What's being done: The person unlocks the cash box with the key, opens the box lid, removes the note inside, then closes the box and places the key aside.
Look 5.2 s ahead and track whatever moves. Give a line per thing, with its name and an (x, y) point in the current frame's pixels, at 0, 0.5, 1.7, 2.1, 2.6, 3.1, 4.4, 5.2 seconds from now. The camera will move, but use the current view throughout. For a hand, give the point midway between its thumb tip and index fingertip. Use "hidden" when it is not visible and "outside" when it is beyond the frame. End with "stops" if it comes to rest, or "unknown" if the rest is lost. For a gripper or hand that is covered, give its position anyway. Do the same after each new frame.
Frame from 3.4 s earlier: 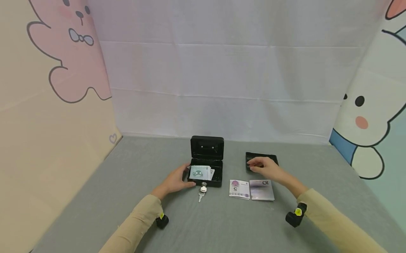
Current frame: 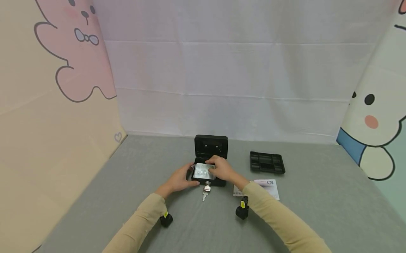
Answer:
green folded banknote: (204, 171) (204, 171) (217, 166) (240, 169) (270, 178) (292, 189) (292, 193) (292, 193)
right hand: (206, 166) (206, 166) (219, 158) (243, 160) (272, 169) (291, 177) (291, 183) (261, 164)

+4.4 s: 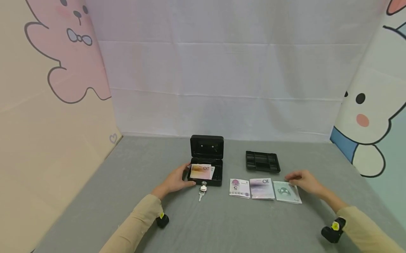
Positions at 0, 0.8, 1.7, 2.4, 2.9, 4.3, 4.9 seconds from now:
orange folded banknote: (200, 171) (200, 171) (200, 171) (200, 171) (200, 172) (205, 164) (235, 169)
right hand: (286, 181) (256, 164) (206, 170) (201, 172) (201, 171) (207, 156) (237, 162)

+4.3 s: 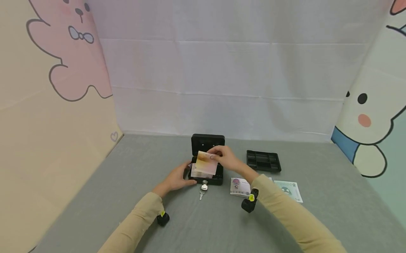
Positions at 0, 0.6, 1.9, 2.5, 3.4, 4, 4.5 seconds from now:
orange folded banknote: (206, 163) (236, 168) (320, 194) (317, 194) stops
right hand: (208, 155) (238, 161) (317, 184) (315, 185) (310, 172) (274, 159) (246, 157)

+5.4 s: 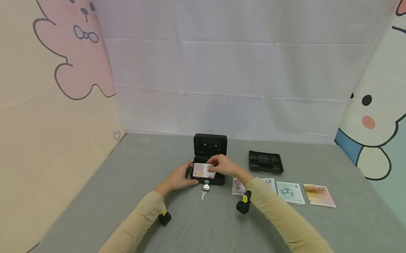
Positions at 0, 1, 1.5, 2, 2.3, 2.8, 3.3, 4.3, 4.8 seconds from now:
pink 100 folded banknote: (203, 170) (203, 170) (204, 169) (204, 169) (205, 167) (213, 165) (231, 179) (243, 212) (242, 214)
right hand: (206, 168) (205, 167) (204, 164) (203, 162) (205, 159) (213, 156) (232, 169) (242, 201) (241, 203)

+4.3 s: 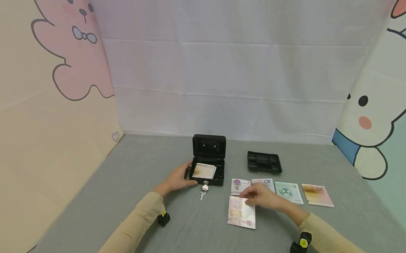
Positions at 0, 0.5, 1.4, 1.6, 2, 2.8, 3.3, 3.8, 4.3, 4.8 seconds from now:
right hand: (241, 201) (241, 203) (238, 193) (234, 185) (221, 171) (206, 168) (203, 170) (204, 171) (203, 169) (203, 166)

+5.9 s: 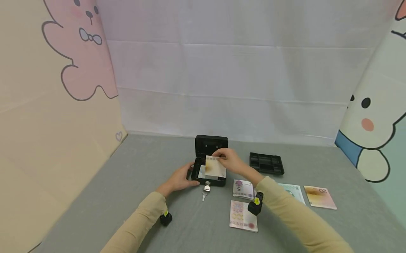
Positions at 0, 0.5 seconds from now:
pale orange folded banknote: (215, 167) (228, 167)
right hand: (214, 158) (226, 158)

